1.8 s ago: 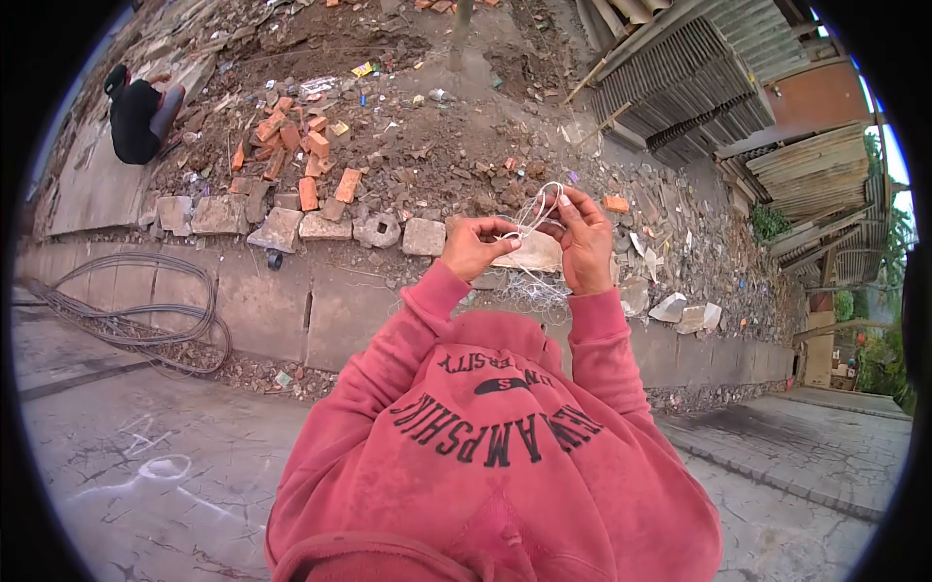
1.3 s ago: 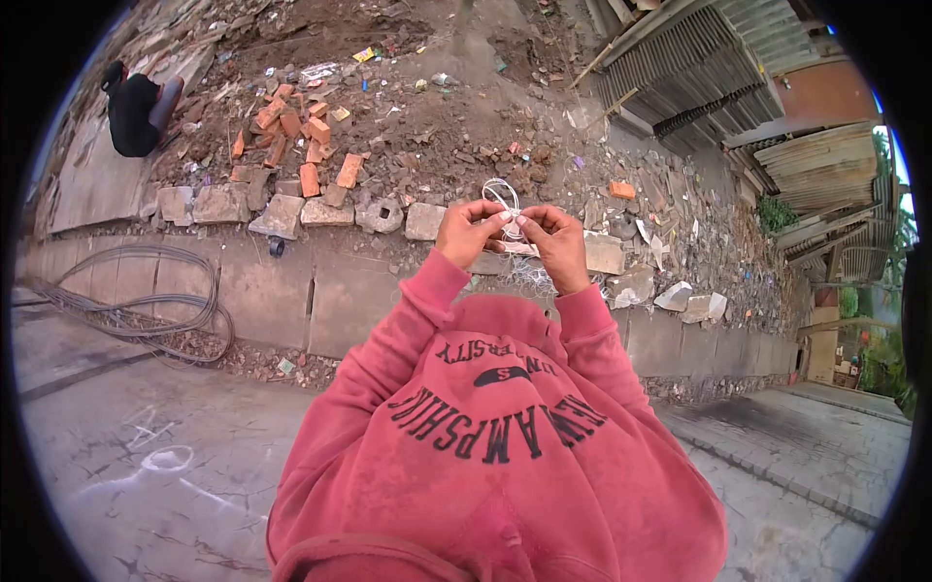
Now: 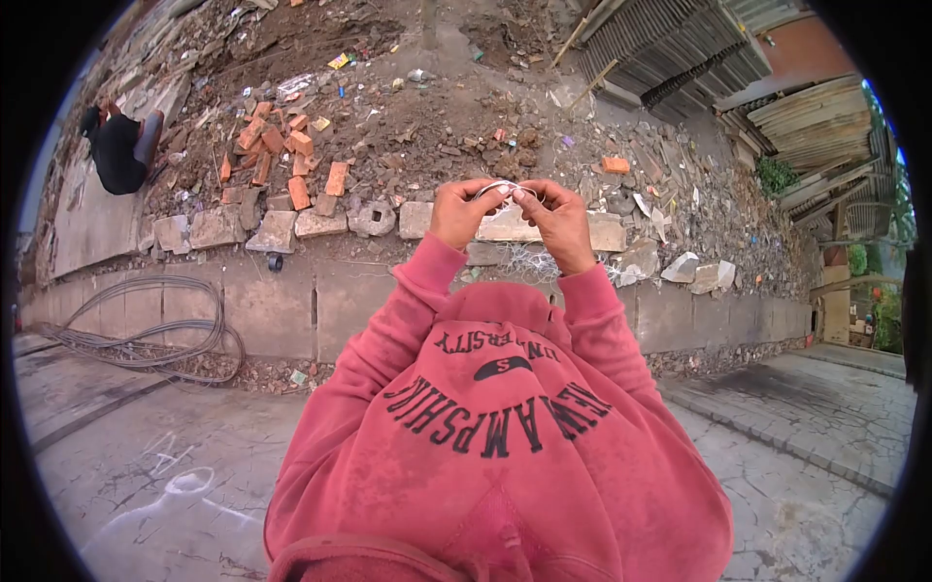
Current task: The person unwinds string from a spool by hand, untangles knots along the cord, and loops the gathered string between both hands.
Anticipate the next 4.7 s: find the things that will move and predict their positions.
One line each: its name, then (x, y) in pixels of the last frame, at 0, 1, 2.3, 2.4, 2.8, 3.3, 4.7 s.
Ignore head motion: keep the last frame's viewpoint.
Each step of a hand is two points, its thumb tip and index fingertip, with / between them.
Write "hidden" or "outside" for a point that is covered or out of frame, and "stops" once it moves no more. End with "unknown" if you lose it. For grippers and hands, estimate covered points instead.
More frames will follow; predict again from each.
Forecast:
tangled white string: (505, 189) (410, 228) (722, 331) (713, 344) (743, 341) (589, 362) (460, 280)
left hand: (500, 189)/(506, 186) (164, 193)/(171, 200) (548, 209)/(549, 211) (554, 214)/(553, 215) (513, 233)/(509, 236) (470, 247)/(469, 250) (449, 282)/(449, 277)
right hand: (519, 193)/(520, 187) (559, 278)/(563, 267) (809, 465)/(805, 465) (809, 468)/(808, 466) (820, 536)/(820, 531) (688, 415)/(685, 419) (469, 286)/(467, 283)

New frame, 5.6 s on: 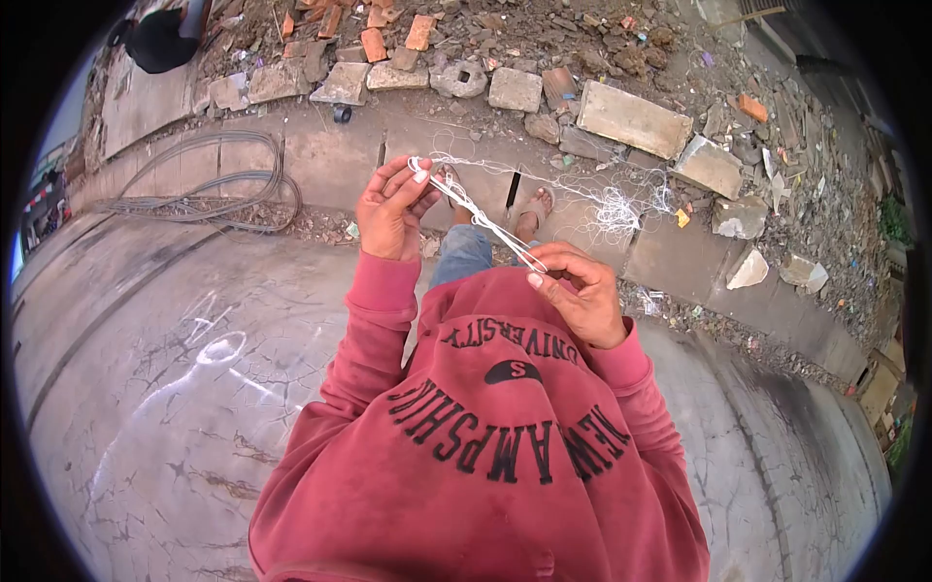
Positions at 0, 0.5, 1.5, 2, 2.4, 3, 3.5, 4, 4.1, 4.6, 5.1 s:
tangled white string: (469, 207) (449, 199) (394, 241) (394, 260) (415, 248) (379, 276) (357, 314) (360, 327) (365, 340) (383, 256) (459, 256)
left hand: (419, 178)/(408, 158) (407, 213)/(410, 182) (354, 258)/(357, 227) (369, 271)/(371, 243) (379, 258)/(387, 241) (354, 286)/(355, 261) (309, 304)/(281, 276) (352, 283)/(359, 254) (357, 276)/(369, 244) (324, 252)/(337, 209) (348, 238)/(362, 213)
right hand: (533, 282)/(532, 270) (544, 186)/(553, 156) (460, 202)/(440, 184) (428, 221)/(424, 220) (482, 234)/(480, 233) (428, 246)/(409, 215) (339, 287)/(345, 276) (585, 134)/(538, 90) (720, 84)/(645, 18) (406, 274)/(415, 261) (462, 220)/(449, 238)

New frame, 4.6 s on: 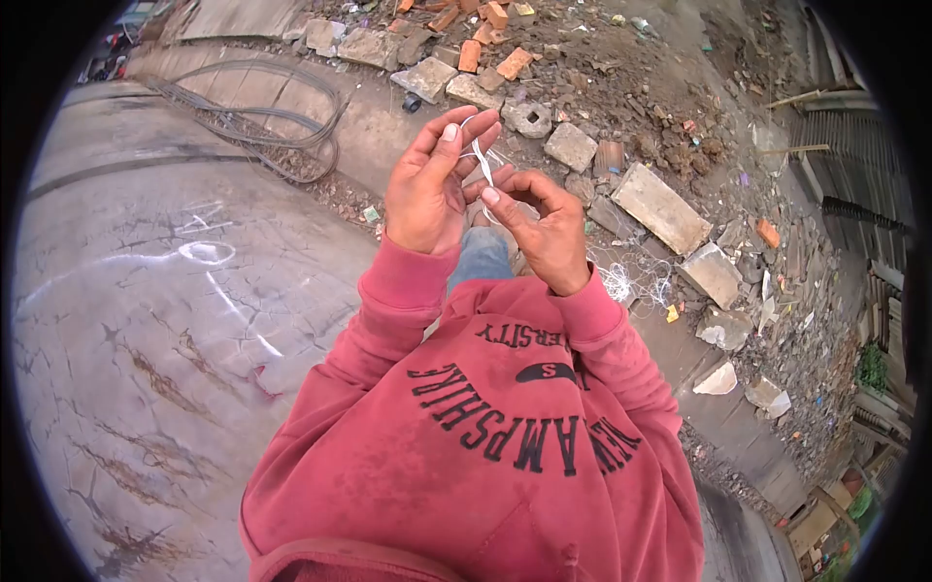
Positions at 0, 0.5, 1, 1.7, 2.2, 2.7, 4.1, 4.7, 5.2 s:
tangled white string: (485, 169) (548, 197) (542, 182) (648, 117) (431, 153) (588, 94) (585, 164) (567, 152) (536, 139)
left hand: (452, 131)/(472, 113) (470, 136)/(483, 130) (397, 81)/(425, 62) (253, 61)/(287, 17) unknown
right hand: (491, 197)/(499, 194) (562, 171)/(542, 183) (546, 173)/(547, 168) (693, 117)/(686, 92) (505, 94)/(486, 64) outside unknown

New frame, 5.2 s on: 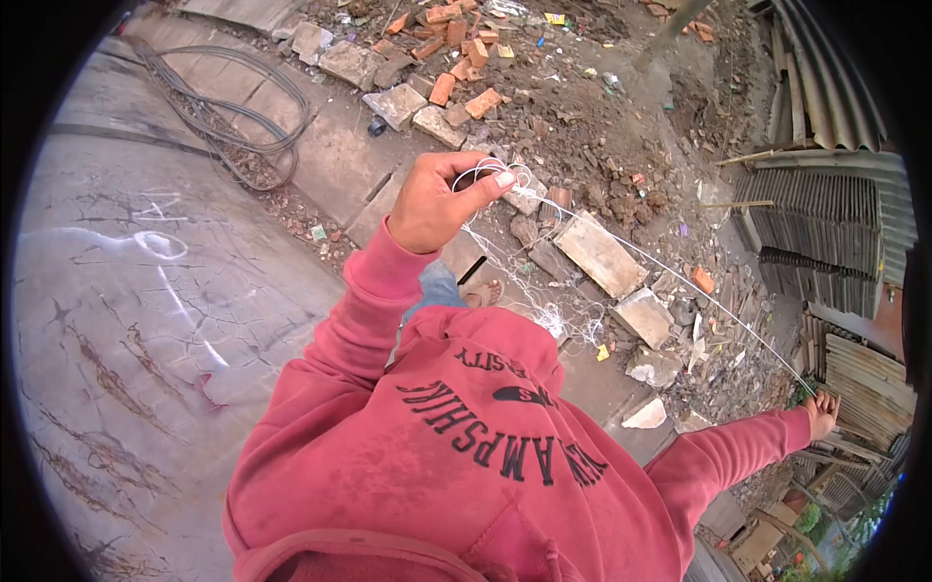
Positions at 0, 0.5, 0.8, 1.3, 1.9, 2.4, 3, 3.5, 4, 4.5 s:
tangled white string: (505, 183) (563, 212) (573, 218) (583, 204) (599, 219) (590, 227) (595, 214) (601, 214) (584, 196) (576, 197)
left hand: (505, 184)/(509, 179) (562, 190)/(568, 192) (567, 204)/(575, 196) (555, 194)/(559, 176) (586, 222)/(584, 217) (577, 242)/(573, 235) (579, 231)/(577, 211) (583, 221)/(580, 209) (570, 179)/(572, 181) (564, 173)/(568, 173)
right hand: (838, 401)/(835, 403) (685, 233)/(726, 219) (592, 216)/(590, 199) (602, 217)/(606, 213) (608, 237)/(615, 225) (593, 240)/(599, 236) (601, 229)/(600, 229) (605, 227)/(604, 225) (634, 214)/(626, 230) (593, 202)/(598, 186)

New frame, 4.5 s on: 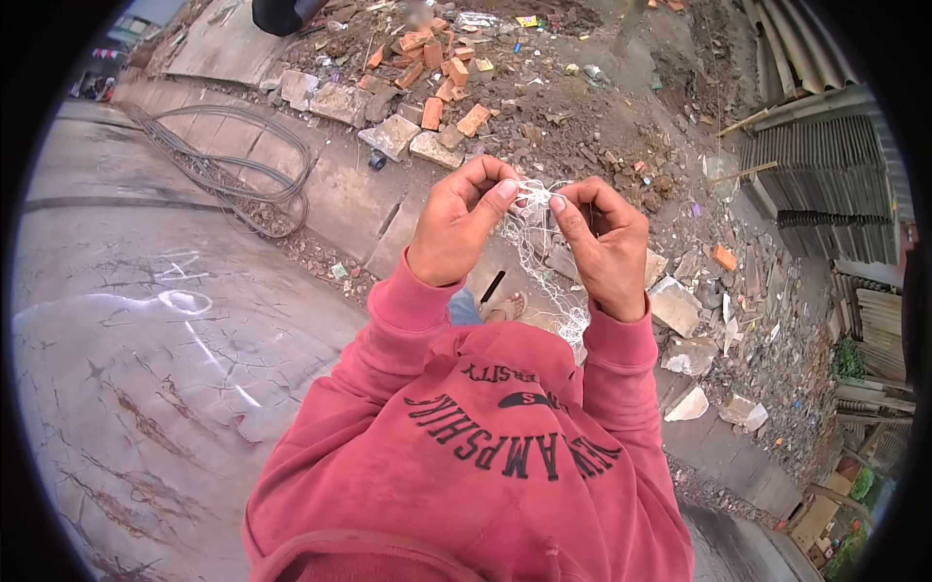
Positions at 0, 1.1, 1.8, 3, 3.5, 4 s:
tangled white string: (532, 207) (448, 156) (436, 158) (297, 95) (175, 115) (149, 91)
left hand: (513, 186)/(519, 184) (455, 160)/(453, 112) (393, 171)/(391, 131) (246, 103)/(246, 71) (174, 115)/(175, 108) (127, 106)/(132, 104)
right hand: (550, 208)/(554, 190) (484, 168)/(492, 161) (494, 143)/(498, 143) (361, 45)/(366, 41) (173, 106)/(175, 93) (167, 67)/(168, 67)

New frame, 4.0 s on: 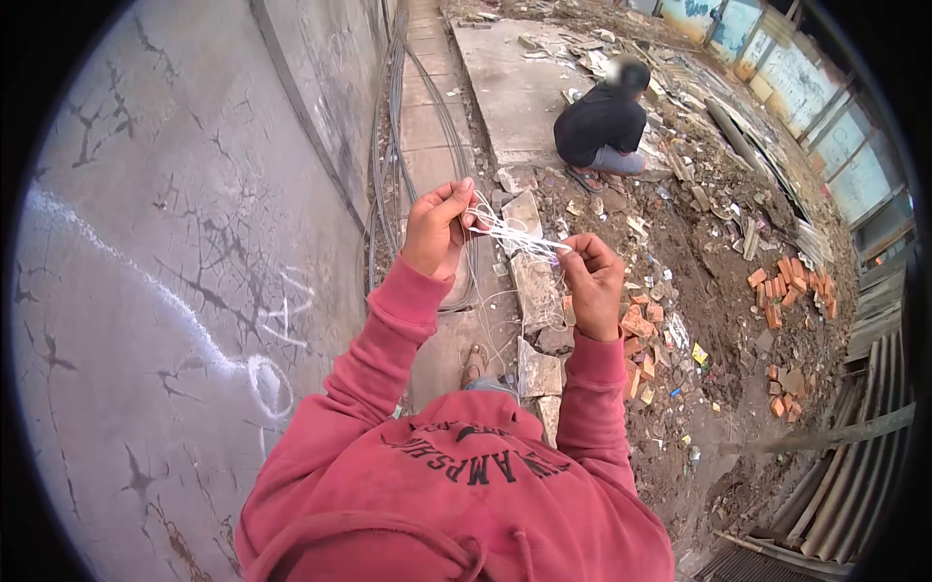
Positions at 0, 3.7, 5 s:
tangled white string: (513, 236) outside outside
left hand: (466, 184)/(473, 198) outside outside
right hand: (565, 250)/(565, 253) outside outside

